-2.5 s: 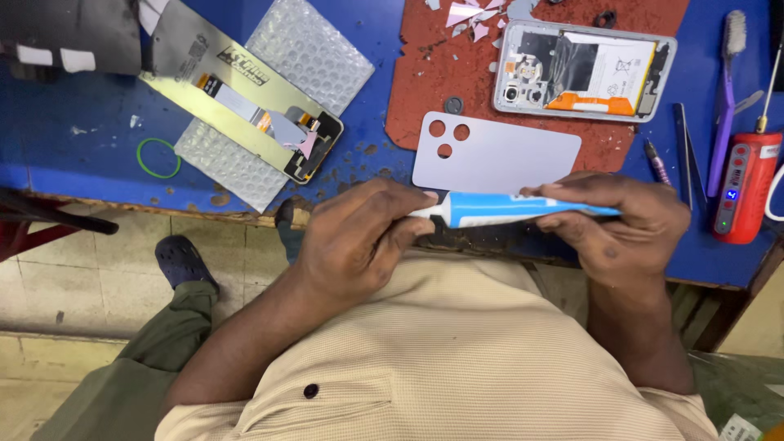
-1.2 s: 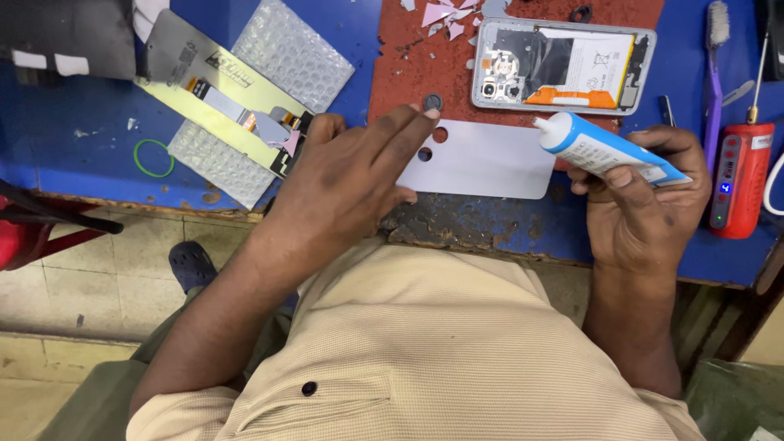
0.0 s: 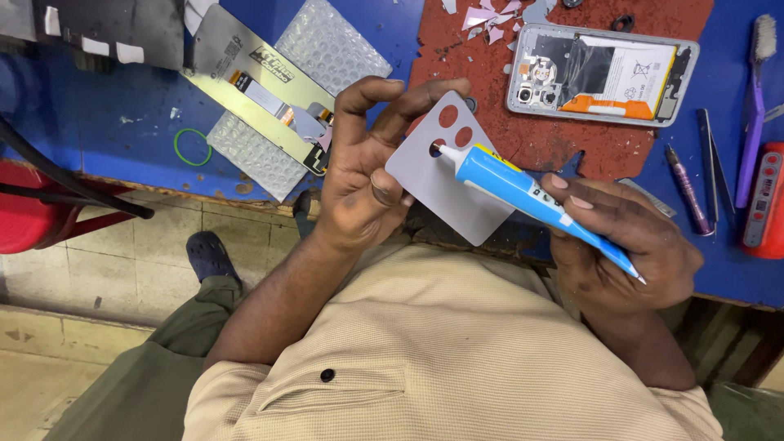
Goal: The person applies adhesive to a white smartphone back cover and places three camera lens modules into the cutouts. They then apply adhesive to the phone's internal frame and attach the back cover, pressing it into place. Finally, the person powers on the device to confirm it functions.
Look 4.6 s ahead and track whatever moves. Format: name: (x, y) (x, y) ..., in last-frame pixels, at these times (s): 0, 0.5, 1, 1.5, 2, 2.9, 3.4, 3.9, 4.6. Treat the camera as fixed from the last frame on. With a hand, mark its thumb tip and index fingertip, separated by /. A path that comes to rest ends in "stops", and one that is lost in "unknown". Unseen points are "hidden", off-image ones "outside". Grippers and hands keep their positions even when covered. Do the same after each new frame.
blue and white glue tube: (529, 200) (532, 193) (534, 192) (533, 196) (524, 202) (517, 197) (520, 192) (524, 201) (540, 181)
right hand: (546, 208)/(583, 197) (546, 200)/(584, 190) (550, 200)/(584, 192) (546, 201)/(581, 194) (538, 208)/(569, 198) (535, 206)/(571, 194) (538, 201)/(571, 192) (541, 207)/(576, 198) (554, 189)/(588, 180)

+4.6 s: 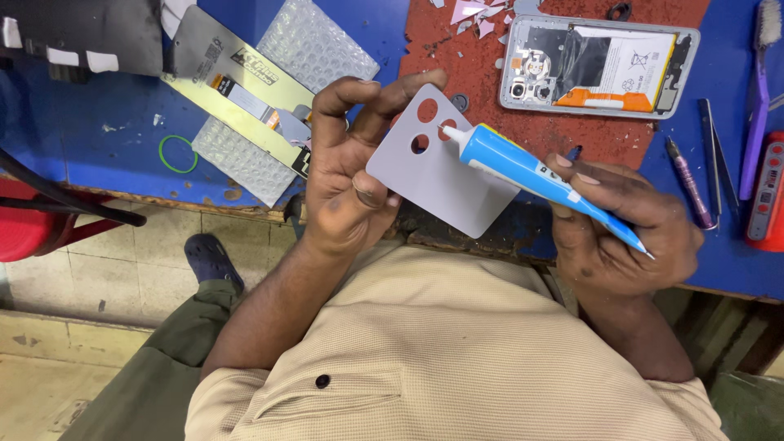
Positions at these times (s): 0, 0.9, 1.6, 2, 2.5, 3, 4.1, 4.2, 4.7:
blue and white glue tube: (535, 179) (542, 190) (553, 173) (547, 167) (534, 173) (540, 158) (527, 156) (525, 157) (516, 170)
right hand: (550, 187)/(585, 177) (556, 193)/(589, 187) (569, 185)/(608, 176) (561, 174)/(603, 168) (553, 184)/(589, 171) (556, 167)/(601, 161) (548, 167)/(586, 156) (545, 170)/(583, 157) (539, 176)/(575, 166)

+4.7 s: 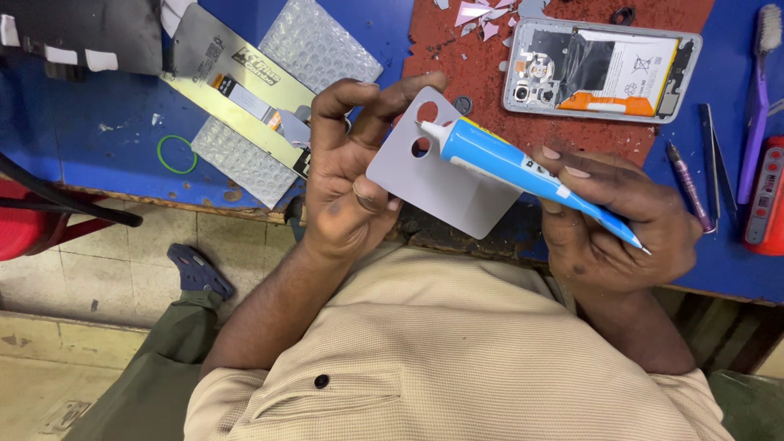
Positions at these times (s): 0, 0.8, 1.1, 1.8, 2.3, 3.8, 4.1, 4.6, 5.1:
blue and white glue tube: (521, 174) (536, 175) (528, 180) (541, 158) (535, 171) (572, 165) stops
phone back cover, white inside and pink outside: (443, 164) (444, 163) (443, 164) (444, 165) (445, 164) (397, 177) (418, 184) (428, 189) (424, 187)
black camera lens module: hidden hidden hidden hidden hidden hidden (471, 138) (450, 139) (445, 140)
left hand: (375, 185)/(366, 94) (377, 185)/(364, 86) (375, 186)/(366, 90) (375, 186)/(366, 94) (375, 186)/(366, 94) (315, 112)/(369, 78) (342, 113)/(397, 91) (356, 136)/(409, 106) (355, 142)/(403, 107)
right hand: (542, 179)/(578, 170) (556, 183)/(589, 173) (550, 189)/(583, 175) (558, 168)/(602, 158) (563, 168)/(609, 155) unknown

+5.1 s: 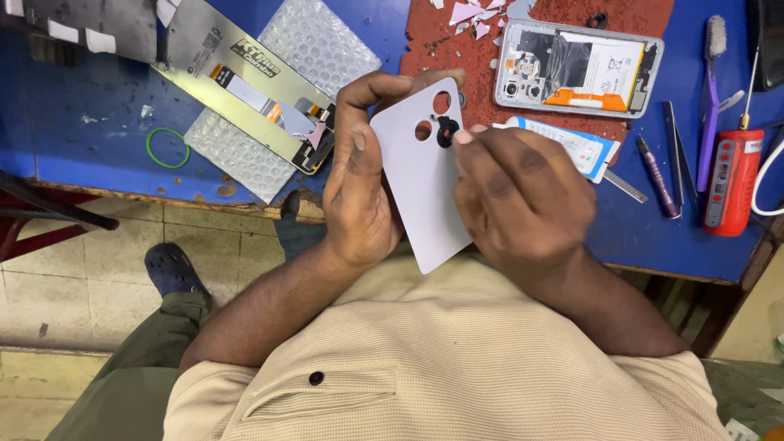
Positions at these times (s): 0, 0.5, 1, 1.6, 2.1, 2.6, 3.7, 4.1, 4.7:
phone back cover, white inside and pink outside: (426, 175) (436, 170) (432, 169) (407, 181) (412, 184) (422, 194) (421, 199) stops
black camera lens module: (446, 130) (455, 127) (453, 133) (426, 139) (434, 143) (446, 150) (446, 159) stops
black camera lens module: (597, 21) (597, 21) (597, 21) (611, 13) (622, 6) (495, 104) (450, 126) (452, 132) (451, 133)
left hand: (361, 130)/(404, 99) (361, 151)/(401, 104) (358, 152)/(395, 103) (334, 124)/(380, 99) (342, 121)/(391, 100) (357, 116)/(411, 101) (358, 122)/(415, 110) (360, 128)/(415, 112) (359, 130)/(413, 114)
right hand: (471, 153)/(466, 131) (466, 169)/(452, 133) (483, 160)/(470, 135) (625, 20)/(636, 21) outside/(630, 2) (516, 93)/(509, 78) (477, 124)/(479, 111) (462, 130)/(465, 119) (479, 133)/(477, 122)

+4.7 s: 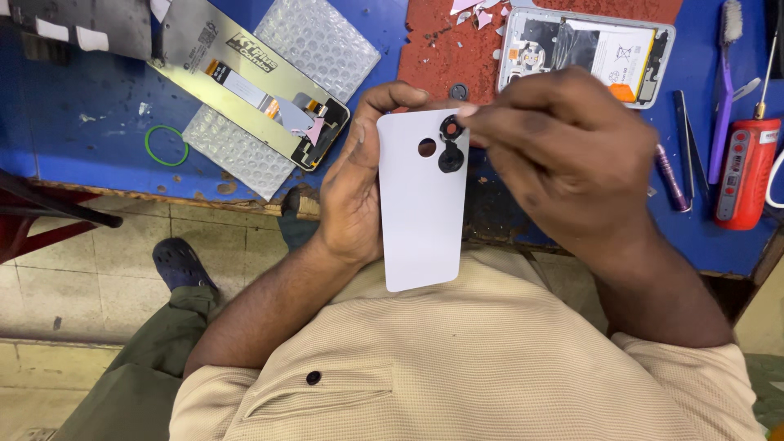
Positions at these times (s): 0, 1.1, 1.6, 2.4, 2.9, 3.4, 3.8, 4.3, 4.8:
phone back cover, white inside and pink outside: (423, 198) (439, 206) (400, 188) (406, 192) (417, 202) (415, 196) (414, 189) (434, 153) (506, 145)
black camera lens module: (451, 159) (464, 167) (418, 149) (426, 150) (432, 148) (439, 145) (438, 146) (433, 108) (462, 126)
black camera lens module: (452, 127) (461, 140) (410, 118) (413, 121) (431, 120) (425, 123) (421, 122) (407, 85) (450, 95)
black camera lens module: hidden hidden hidden (460, 127) (408, 156) (419, 148) (419, 145) (412, 121) (494, 102)
left hand: (358, 125)/(413, 108) (377, 154)/(425, 111) (321, 143)/(370, 98) (331, 144)/(383, 99) (346, 142)/(398, 102) (340, 155)/(393, 102) (342, 167)/(390, 105) (353, 172)/(371, 68) (455, 159)/(457, 72)
right hand: (482, 127)/(479, 116) (464, 141)/(471, 123) (592, 73)/(599, 57) (466, 131)/(467, 100) (420, 164)/(405, 128) (436, 193)/(419, 154) (419, 216)/(426, 152) (429, 222)/(475, 139) (579, 172)/(487, 124)

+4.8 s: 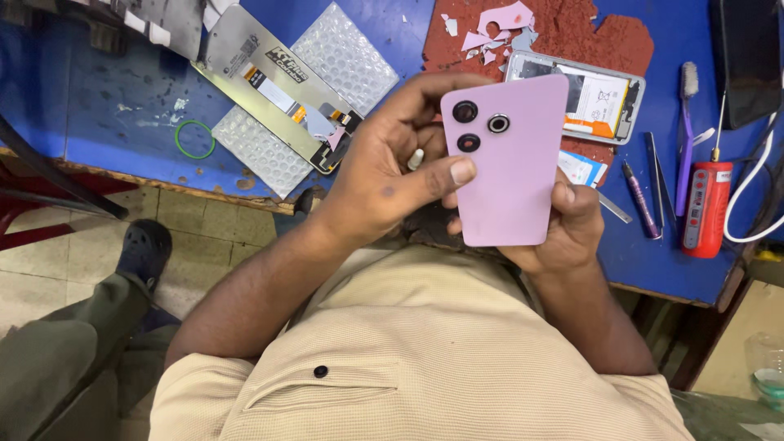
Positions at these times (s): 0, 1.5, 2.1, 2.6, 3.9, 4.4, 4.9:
blue and white glue tube: (556, 162) (556, 162) (581, 164) (616, 160) (541, 174) (539, 177) (535, 181)
phone back cover, white inside and pink outside: (506, 162) (449, 163) (437, 191) (450, 194) stops
small white glue cap: (416, 158) (388, 165) (388, 181) (402, 181) stops
black camera lens module: (468, 143) (421, 137) (419, 161) (438, 163) stops
black camera lens module: (464, 111) (419, 106) (422, 134) (445, 137) stops
black camera lens module: (497, 124) (447, 120) (442, 149) (461, 153) stops
left hand: (464, 167)/(468, 95) (436, 161)/(420, 115) (429, 181)/(424, 137) (446, 184)/(446, 139) stops
right hand: (568, 190)/(487, 146) (580, 191)/(597, 159) (569, 184)/(594, 178) (632, 181)/(665, 175) (559, 196)/(606, 183) (555, 199)/(601, 188) (550, 197)/(593, 189)

